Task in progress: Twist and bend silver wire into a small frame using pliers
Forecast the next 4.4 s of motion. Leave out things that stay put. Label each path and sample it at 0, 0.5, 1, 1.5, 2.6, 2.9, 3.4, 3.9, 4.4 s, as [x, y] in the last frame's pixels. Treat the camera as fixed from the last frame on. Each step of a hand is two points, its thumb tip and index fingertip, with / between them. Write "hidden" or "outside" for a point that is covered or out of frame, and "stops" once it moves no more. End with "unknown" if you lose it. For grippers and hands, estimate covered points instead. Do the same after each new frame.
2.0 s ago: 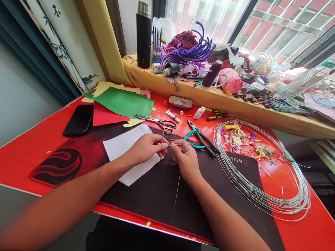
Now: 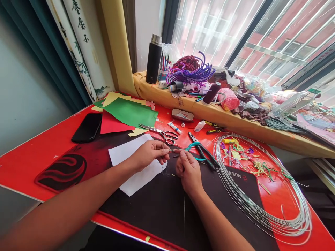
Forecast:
left hand: [173, 151]/[170, 153] [174, 153]/[171, 156] [173, 156]/[171, 155] [170, 149]/[167, 150] [171, 149]/[169, 150] [170, 149]/[170, 147] [170, 149]/[168, 148] stops
right hand: [181, 151]/[175, 152] [188, 149]/[179, 153] [186, 149]/[178, 154] [181, 151]/[173, 151] [167, 159]/[159, 166] [167, 159]/[159, 167] [164, 161]/[156, 167] [160, 165]/[154, 171] [160, 166]/[153, 174]

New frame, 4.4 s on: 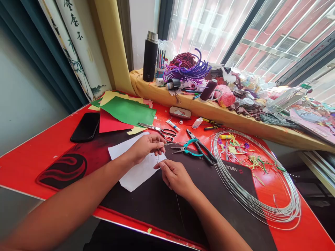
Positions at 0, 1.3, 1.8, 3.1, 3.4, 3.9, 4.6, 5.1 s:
small silver wire frame: [164, 145] [165, 144] [168, 150] [164, 144] [169, 148] [174, 157] [167, 146] [173, 157]
left hand: [167, 145]/[165, 144] [165, 144]/[162, 144] [167, 150]/[165, 151] [165, 142]/[163, 144] [167, 148]/[165, 150] [175, 156]/[170, 157] [166, 144]/[164, 146] [173, 156]/[169, 156]
right hand: [159, 162]/[153, 170] [158, 169]/[154, 174] [175, 153]/[181, 159] [162, 165]/[159, 172] [174, 155]/[175, 160] [176, 141]/[175, 147] [168, 160]/[166, 167] [179, 146]/[178, 152]

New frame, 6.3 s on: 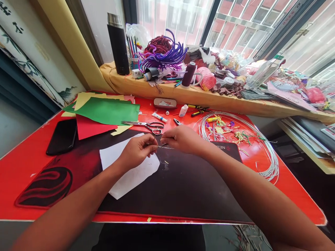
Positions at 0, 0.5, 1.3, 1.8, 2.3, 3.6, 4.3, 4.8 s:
left hand: [158, 147]/[156, 148] [160, 144]/[156, 144] [159, 149]/[158, 151] [159, 139]/[154, 140] [155, 144]/[154, 146] [155, 143]/[154, 146] [160, 143]/[156, 143] [158, 146]/[157, 148]
right hand: [164, 140]/[163, 145] [161, 146]/[160, 153] [166, 146]/[166, 149] [158, 144]/[156, 151] [162, 153]/[164, 157] [163, 154]/[164, 158] [163, 145]/[161, 152] [164, 154]/[167, 159]

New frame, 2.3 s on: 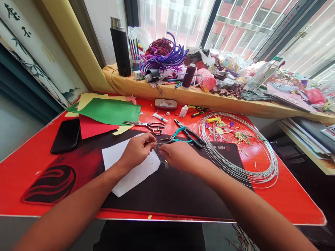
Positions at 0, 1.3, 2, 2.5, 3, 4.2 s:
left hand: [156, 143]/[155, 145] [156, 143]/[155, 145] [160, 142]/[157, 143] [158, 146]/[157, 148] [164, 148]/[159, 148] [161, 148]/[159, 149]
right hand: [163, 152]/[164, 156] [164, 153]/[165, 158] [163, 144]/[162, 151] [164, 153]/[167, 158] [165, 145]/[167, 150] [168, 145]/[167, 148]

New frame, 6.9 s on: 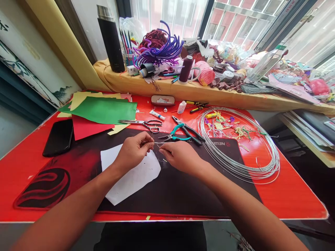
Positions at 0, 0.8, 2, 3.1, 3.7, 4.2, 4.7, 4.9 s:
small silver wire frame: [157, 144] [160, 147] [161, 148] [157, 144] [159, 143] [156, 143] [159, 148] [161, 149]
left hand: [153, 143]/[152, 144] [161, 146]/[155, 146] [161, 148]/[156, 149] [153, 144]/[154, 147] [158, 141]/[152, 142] [153, 142]/[153, 144] [158, 150]/[156, 151] [161, 149]/[155, 149]
right hand: [161, 151]/[161, 154] [162, 144]/[162, 150] [164, 145]/[165, 147] [163, 147]/[166, 151] [162, 140]/[161, 147] [157, 148]/[154, 155] [163, 145]/[164, 150] [161, 144]/[163, 151]

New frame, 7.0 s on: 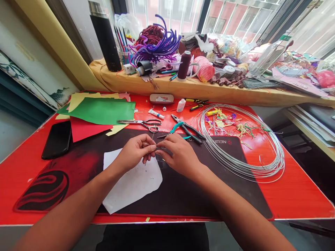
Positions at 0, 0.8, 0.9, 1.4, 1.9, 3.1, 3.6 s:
small silver wire frame: [157, 146] [163, 158] [164, 161] [167, 175] [164, 157] [155, 145] [155, 146]
left hand: [160, 146]/[154, 146] [155, 154]/[164, 158] [156, 156]/[166, 160] [164, 175]/[167, 181] [159, 149]/[165, 154] [155, 147]/[154, 145] [155, 149]/[156, 149]
right hand: [156, 151]/[157, 149] [162, 154]/[164, 155] [162, 156]/[165, 157] [167, 168]/[169, 166] [163, 153]/[165, 153] [156, 147]/[154, 149] [157, 150]/[155, 153]

